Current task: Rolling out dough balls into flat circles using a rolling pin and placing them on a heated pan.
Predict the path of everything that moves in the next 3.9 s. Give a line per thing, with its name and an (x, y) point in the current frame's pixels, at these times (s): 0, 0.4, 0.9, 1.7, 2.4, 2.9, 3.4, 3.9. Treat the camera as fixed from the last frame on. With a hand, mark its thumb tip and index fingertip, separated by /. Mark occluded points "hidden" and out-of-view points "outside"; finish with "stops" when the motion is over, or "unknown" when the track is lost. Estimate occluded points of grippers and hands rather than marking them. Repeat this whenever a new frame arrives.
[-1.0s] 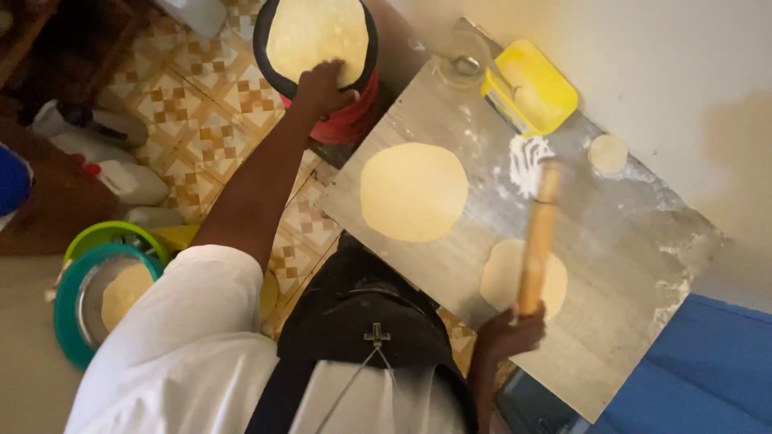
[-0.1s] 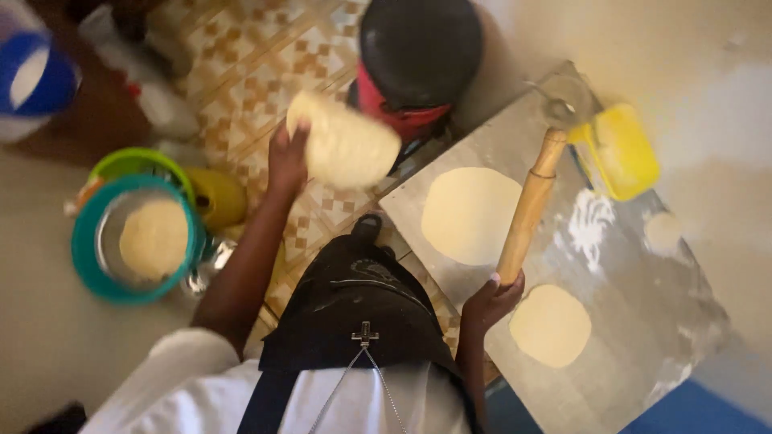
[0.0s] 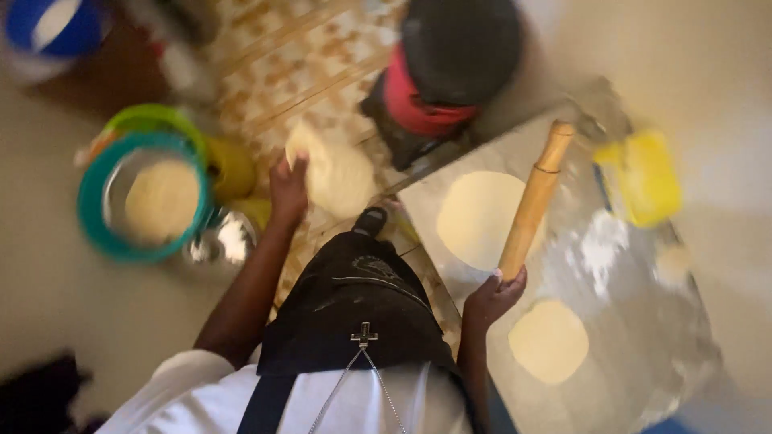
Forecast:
wooden rolling pin: (534, 205) (397, 154) (305, 100) (445, 168) (522, 243) (522, 231) (513, 232) (515, 237)
part-cooked flatbread: (333, 172) (185, 241) (147, 203) (157, 181) stops
large rolled dough circle: (485, 219) (485, 219) (485, 219) (485, 219) (485, 219) (485, 218) (490, 221) (511, 242)
left hand: (300, 152)/(309, 158) (157, 232)/(160, 226) (193, 226)/(180, 232) (233, 164)/(215, 156) (486, 186)/(480, 170) (483, 186)/(479, 177) (494, 190)/(484, 187) (513, 367)/(524, 346)
right hand: (497, 275)/(524, 268) (404, 238)/(428, 217) (334, 174)/(351, 149) (395, 238)/(420, 228) (458, 279)/(483, 282) (453, 257)/(482, 269) (449, 250)/(476, 265) (450, 268)/(456, 274)

